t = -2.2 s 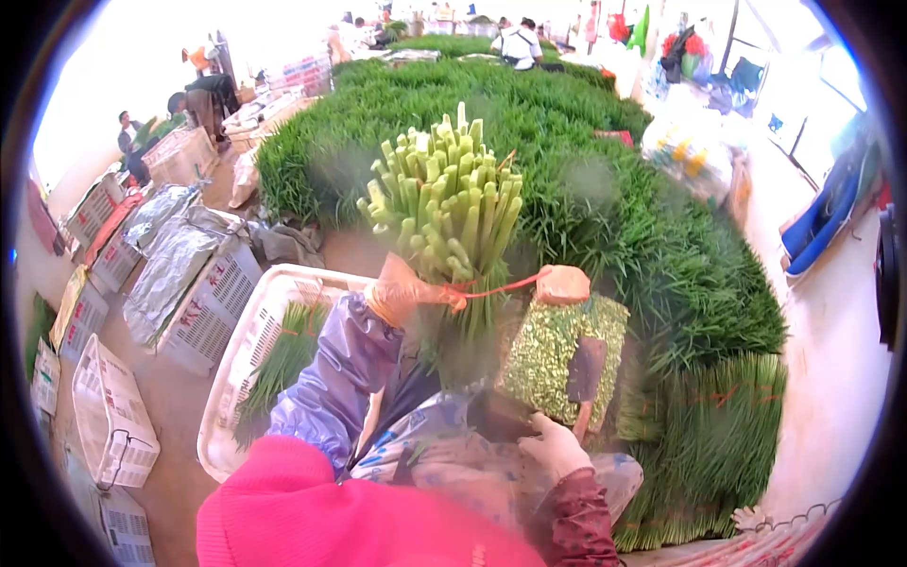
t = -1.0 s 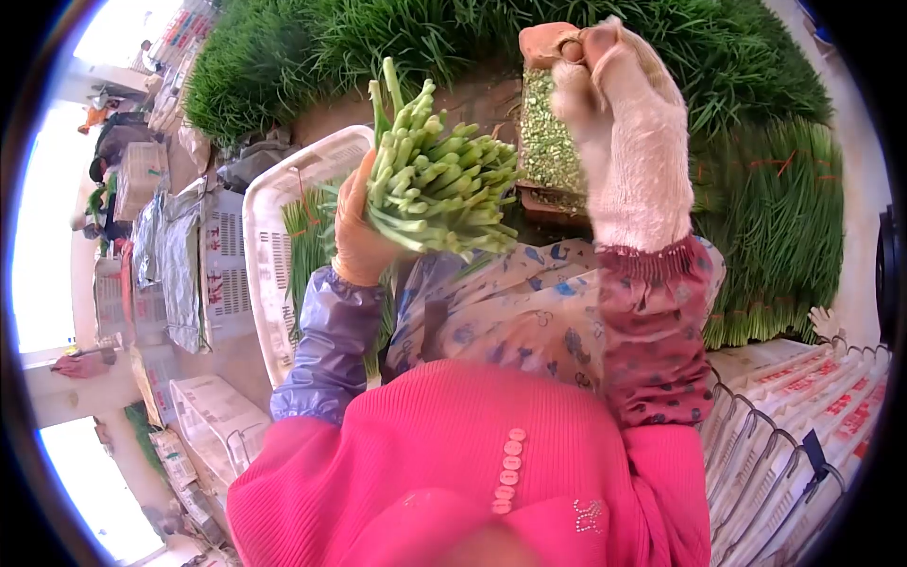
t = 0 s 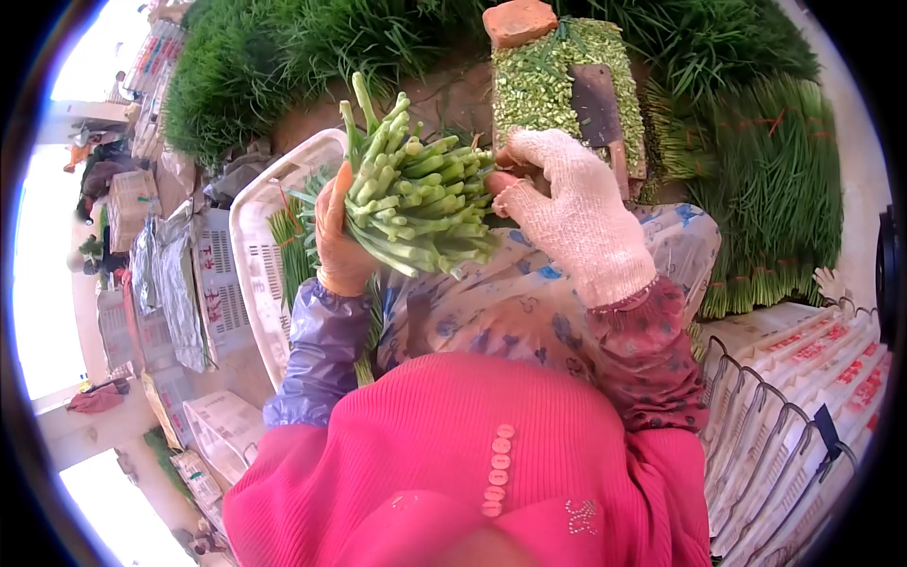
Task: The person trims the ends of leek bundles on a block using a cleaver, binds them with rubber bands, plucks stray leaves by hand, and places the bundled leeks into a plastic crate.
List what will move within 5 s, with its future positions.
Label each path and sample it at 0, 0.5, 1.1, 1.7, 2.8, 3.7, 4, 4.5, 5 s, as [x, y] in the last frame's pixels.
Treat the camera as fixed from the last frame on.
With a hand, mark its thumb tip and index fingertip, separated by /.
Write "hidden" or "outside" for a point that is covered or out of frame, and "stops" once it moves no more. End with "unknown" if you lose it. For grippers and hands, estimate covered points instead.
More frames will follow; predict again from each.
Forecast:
leek bundle tied with red band: [404, 198] [408, 209] [404, 209] [401, 190] [403, 165] [395, 152] [407, 145] [336, 203] [353, 185]
left hand: [400, 212]/[347, 163] [400, 217]/[349, 172] [364, 207]/[349, 167] [426, 227]/[360, 149] [428, 205]/[367, 138] [427, 192]/[371, 129] [413, 192]/[360, 131] [287, 197]/[321, 159] [351, 240]/[345, 140]
right hand: [503, 186]/[505, 160] [495, 208]/[500, 189] [508, 151]/[502, 154] [535, 211]/[520, 211] [490, 198]/[497, 173] [451, 230]/[449, 204] [415, 308]/[416, 307] [470, 179]/[467, 164] [496, 94]/[491, 102]

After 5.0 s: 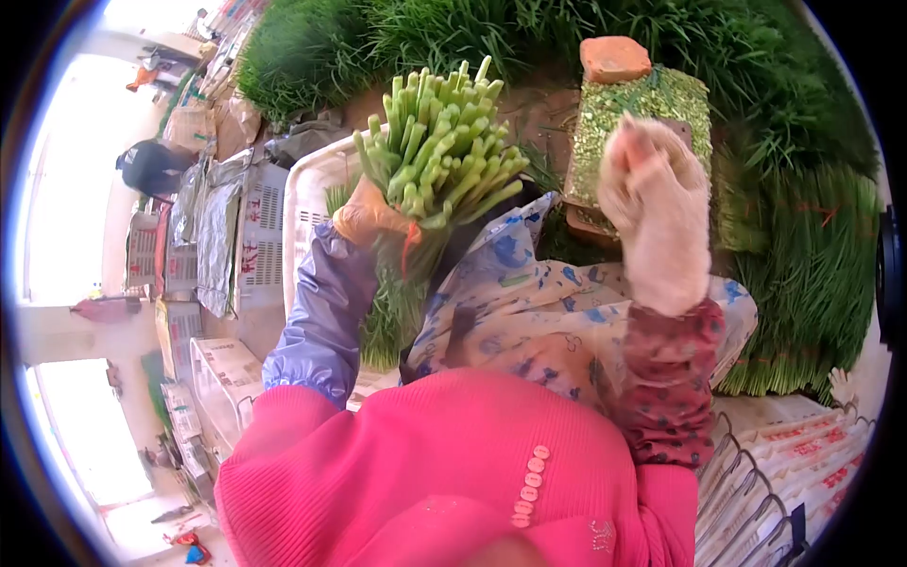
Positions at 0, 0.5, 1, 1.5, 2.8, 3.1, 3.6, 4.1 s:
leek bundle tied with red band: [432, 184] [348, 124] [280, 138] [301, 144] [372, 178] [331, 169] [322, 184] [273, 215]
left hand: [418, 238]/[433, 138] [320, 142]/[366, 76] [217, 117]/[259, 91] [269, 138]/[313, 97] [268, 119]/[271, 116] [240, 160]/[254, 150] [228, 199]/[236, 174] [198, 228]/[214, 177]
right hand: [609, 144]/[601, 149] [423, 227]/[442, 139] [444, 129]/[432, 111] [279, 113]/[282, 92] [428, 155]/[420, 114] [391, 197]/[404, 152] [423, 291]/[390, 250] [291, 175]/[278, 104]

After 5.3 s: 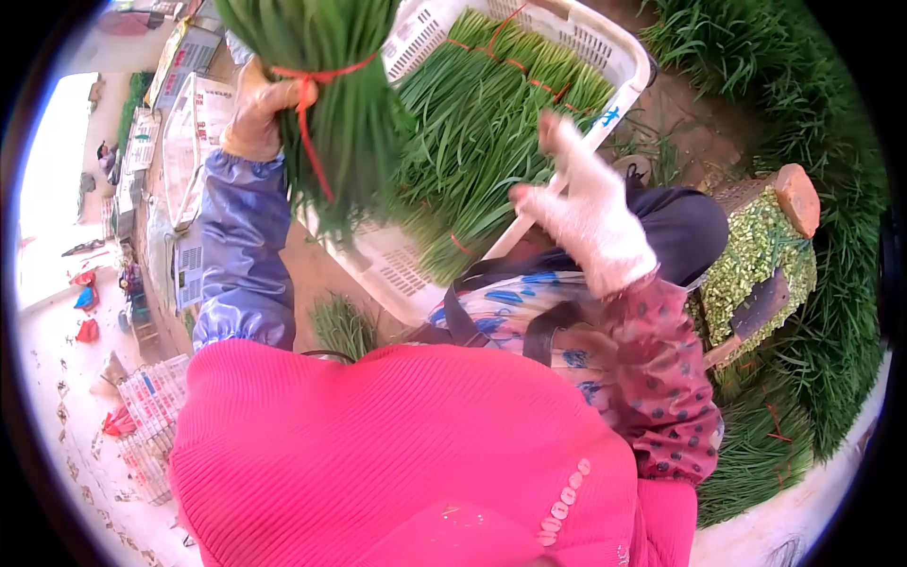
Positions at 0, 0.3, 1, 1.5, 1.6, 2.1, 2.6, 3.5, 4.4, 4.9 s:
leek bundle tied with red band: [333, 99] [475, 50] [416, 135] [474, 145] [489, 148] [487, 152] [484, 159] [486, 162] [478, 169] [479, 173]
left hand: [303, 83]/[314, 43] outside [432, 221]/[438, 213] [434, 243]/[418, 183] [448, 248]/[427, 176] [446, 232]/[424, 190] [442, 233]/[415, 193] [465, 240]/[478, 228] [465, 251]/[477, 236] [465, 255]/[462, 253]
right hand: [515, 194]/[550, 123] [473, 73]/outside [469, 143]/[440, 139] [472, 182]/[458, 183] [471, 180]/[458, 182] [459, 174]/[449, 172] [487, 205]/[487, 203] [501, 224]/[498, 220] stops

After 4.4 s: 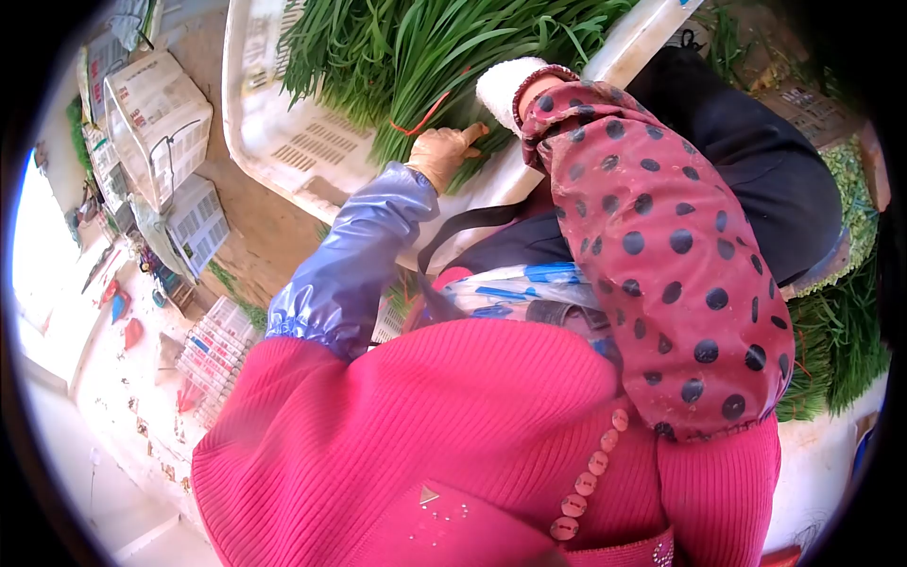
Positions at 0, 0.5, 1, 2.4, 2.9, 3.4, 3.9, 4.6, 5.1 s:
leek bundle tied with red band: [461, 78] [464, 80] [459, 82] [492, 38] [487, 54] [535, 21] [535, 21] hidden hidden
left hand: [470, 151]/[484, 128] [471, 155]/[467, 151] [473, 157]/[478, 132] [447, 135]/[390, 75] [439, 126]/[399, 83] [436, 122]/[427, 84] [428, 91]/[427, 65] [806, 229]/[851, 245] [795, 233]/[824, 237]

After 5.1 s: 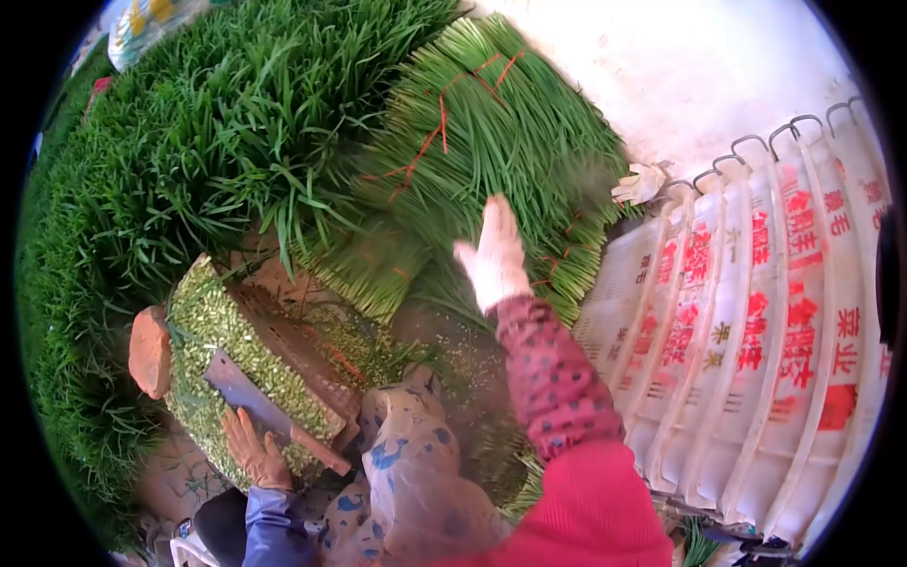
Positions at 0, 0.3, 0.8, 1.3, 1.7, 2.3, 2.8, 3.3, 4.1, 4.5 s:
pair of tied leek bundles: [536, 125] [536, 125] [536, 125] [511, 103] [511, 95] [426, 282] [420, 278] [414, 287] stops
leek bundle tied with red band: [475, 142] [475, 142] [475, 142] [475, 142] [475, 142] [475, 142] [475, 142] [474, 137] [294, 304] [188, 528]
left hand: [266, 437]/[237, 409] [262, 434]/[238, 410] [265, 438]/[238, 415] [262, 437]/[237, 414] [261, 438]/[237, 415] [260, 439]/[237, 415] [260, 437]/[237, 414] [260, 439]/[238, 414] [248, 458]/[230, 422] [156, 535]/[161, 511]
right hand: [462, 247]/[496, 196] [474, 163]/[514, 121] [496, 139]/[530, 107] [499, 133]/[529, 103] [515, 117]/[533, 89] [448, 303]/[443, 272] [449, 261]/[450, 245] [446, 139]/[458, 105] [303, 337]/[287, 308] outside

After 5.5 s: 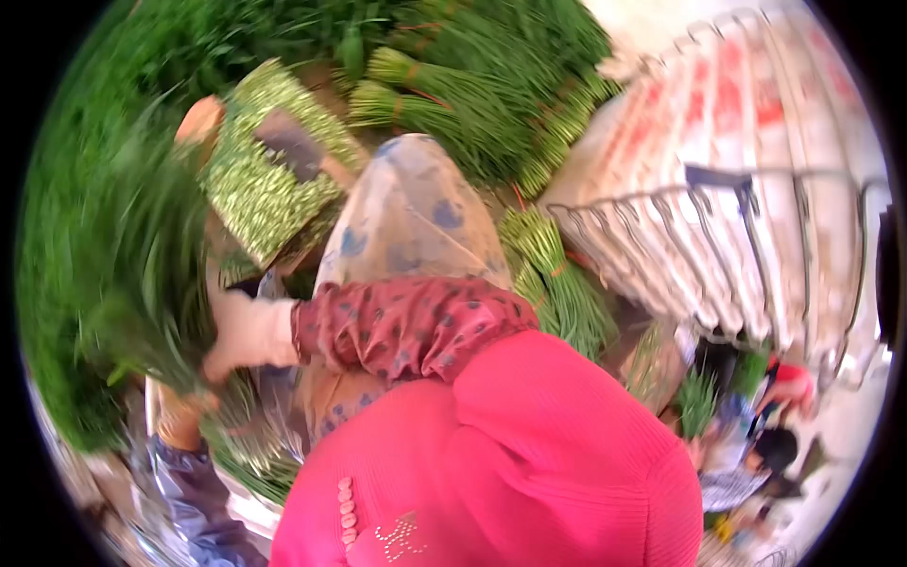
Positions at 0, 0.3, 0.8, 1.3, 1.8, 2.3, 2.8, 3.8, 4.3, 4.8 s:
leek bundle tied with red band: [170, 298] [206, 261] [205, 317] [196, 324] [203, 318] [207, 296] [225, 289] [198, 293] [198, 297] [260, 327]
left hand: [209, 397]/[189, 330] [204, 316]/[192, 290] [163, 305]/[156, 286] [154, 305]/[154, 285] [157, 295]/[160, 275] [188, 272]/[179, 262] [208, 261]/[193, 255] [165, 283]/[166, 268] [130, 299]/[137, 282] [316, 388]/[304, 315]
right hand: [207, 378]/[186, 299] [222, 301]/[223, 247] [289, 244]/[283, 242] [292, 259]/[285, 252] [260, 293]/[255, 257] [285, 225]/[282, 228] [195, 269]/[202, 254] [254, 316]/[223, 300] [289, 305]/[248, 277] [287, 257]/[267, 234]

